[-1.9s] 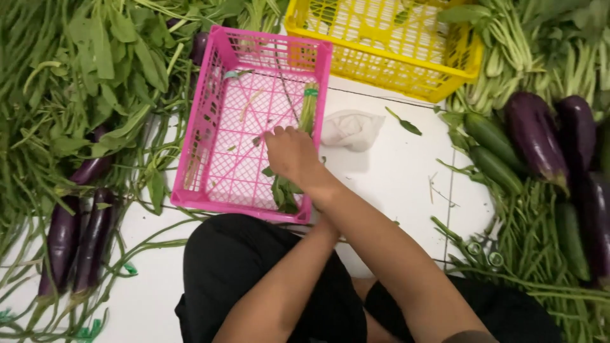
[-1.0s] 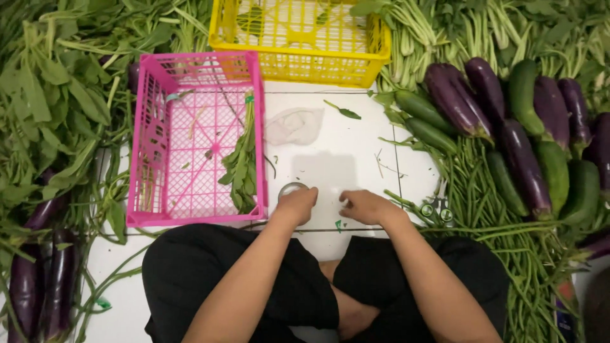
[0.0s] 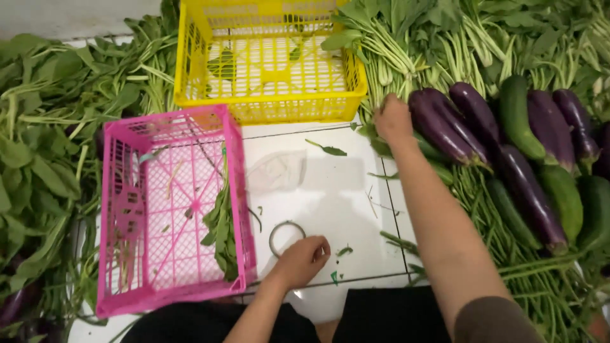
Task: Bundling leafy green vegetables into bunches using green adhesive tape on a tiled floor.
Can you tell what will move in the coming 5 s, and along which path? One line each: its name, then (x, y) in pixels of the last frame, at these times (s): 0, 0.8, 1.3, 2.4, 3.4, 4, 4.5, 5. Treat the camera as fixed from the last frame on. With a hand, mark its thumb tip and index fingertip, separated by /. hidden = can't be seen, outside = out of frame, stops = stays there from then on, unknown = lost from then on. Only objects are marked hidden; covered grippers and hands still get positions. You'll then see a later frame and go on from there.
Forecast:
bunch of leafy greens with pale stems: (393, 71) (420, 16) (499, 90) (321, 261) (314, 261) (317, 259) stops
left hand: (323, 257)/(325, 255) (322, 257)/(324, 255) (321, 258)/(324, 255) (315, 233)/(333, 219) (302, 233)/(319, 220) (306, 240)/(323, 224) (306, 242)/(323, 226) (308, 247)/(327, 229)
right hand: (379, 110)/(386, 105) (466, 5)/outside outside (315, 230)/(316, 206) (373, 203)/(365, 196) (371, 121)/(374, 105) (386, 114)/(394, 107) (427, 121)/(427, 104)

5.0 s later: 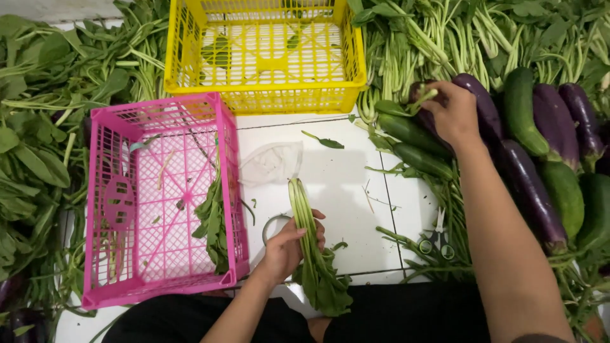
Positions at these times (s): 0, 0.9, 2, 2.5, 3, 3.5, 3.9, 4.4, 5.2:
right hand: (425, 109)/(426, 92) (432, 131)/(447, 95) (390, 120)/(400, 114) (416, 106)/(417, 105) (422, 108)/(428, 98) (447, 54)/(450, 41) (418, 91)/(424, 77) (407, 120)/(414, 106) (420, 120)/(421, 106)

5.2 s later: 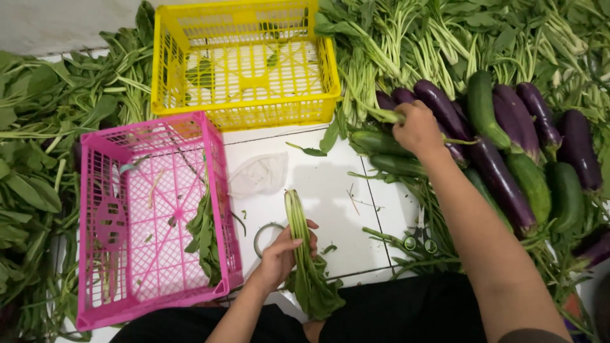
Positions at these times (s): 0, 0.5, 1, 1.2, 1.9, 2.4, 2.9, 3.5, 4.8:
bunch of leafy greens with pale stems: (306, 257) (305, 253) (305, 240) (304, 239) (299, 231) (299, 230) (304, 235) (303, 251) (304, 240)
left hand: (300, 241)/(317, 226) (297, 238)/(313, 225) (293, 233)/(311, 219) (292, 232)/(310, 219) (290, 229)/(308, 218) (290, 229)/(308, 216) (297, 232)/(315, 218) (286, 235)/(305, 217) (290, 220)/(298, 196)
right hand: (399, 124)/(398, 111) (341, 88)/(334, 78) (333, 75)/(332, 68) (329, 74)/(329, 70) (317, 83)/(323, 78) (322, 80)/(328, 81) (350, 72)/(339, 64) (434, 3)/outside (285, 194)/(286, 185)

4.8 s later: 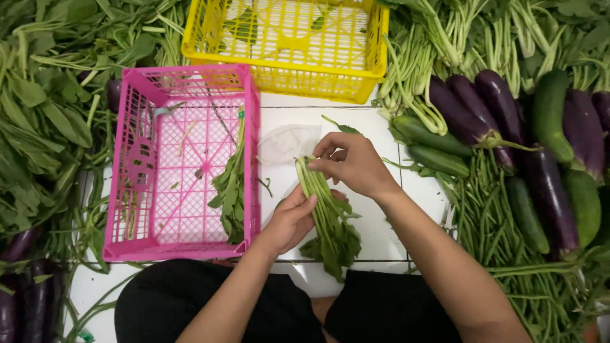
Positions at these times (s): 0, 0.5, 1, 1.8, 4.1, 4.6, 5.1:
bunch of leafy greens with pale stems: (326, 217) (327, 217) (322, 210) (353, 209) (366, 218) stops
green adhesive tape roll: (287, 208) (287, 208) (287, 208) (287, 208) (287, 208) (294, 206) (322, 186)
left hand: (314, 195)/(325, 172) (321, 202)/(331, 183) (318, 198)/(313, 175) (317, 204)/(309, 183) (312, 216)/(314, 210) (304, 222)/(302, 216) (330, 204)/(328, 194)
right hand: (314, 168)/(315, 159) (335, 204)/(343, 179) (322, 221)/(327, 183) (341, 190)/(346, 172) unknown

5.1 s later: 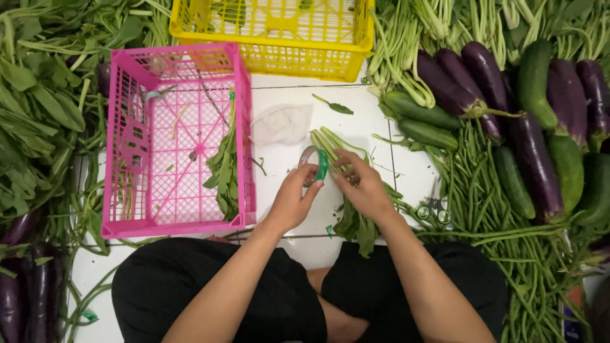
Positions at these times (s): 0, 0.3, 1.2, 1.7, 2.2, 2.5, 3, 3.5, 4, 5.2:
green adhesive tape roll: (314, 164) (314, 165) (316, 166) (314, 166) (315, 166) (314, 166) (315, 165) (319, 172) (318, 172) (317, 192)
left hand: (322, 181)/(321, 172) (323, 183)/(323, 173) (324, 186)/(325, 176) (323, 185)/(324, 176) (322, 185)/(324, 176) (323, 185)/(324, 176) (323, 185)/(324, 176) (325, 190)/(328, 180) (325, 190)/(328, 180) (331, 196)/(329, 171)
right hand: (334, 177)/(335, 153) (327, 176)/(327, 158) (330, 178)/(329, 165) (328, 178)/(327, 166) (328, 178)/(328, 163) (328, 178)/(328, 166) (329, 177)/(329, 165) (333, 173)/(336, 171) (333, 172)/(334, 174) (331, 175)/(334, 163)

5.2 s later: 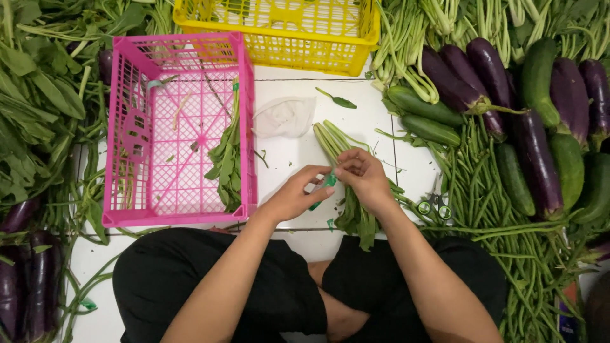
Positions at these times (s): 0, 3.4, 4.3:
right hand: (334, 171)/(337, 159) outside (342, 181)/(342, 180)

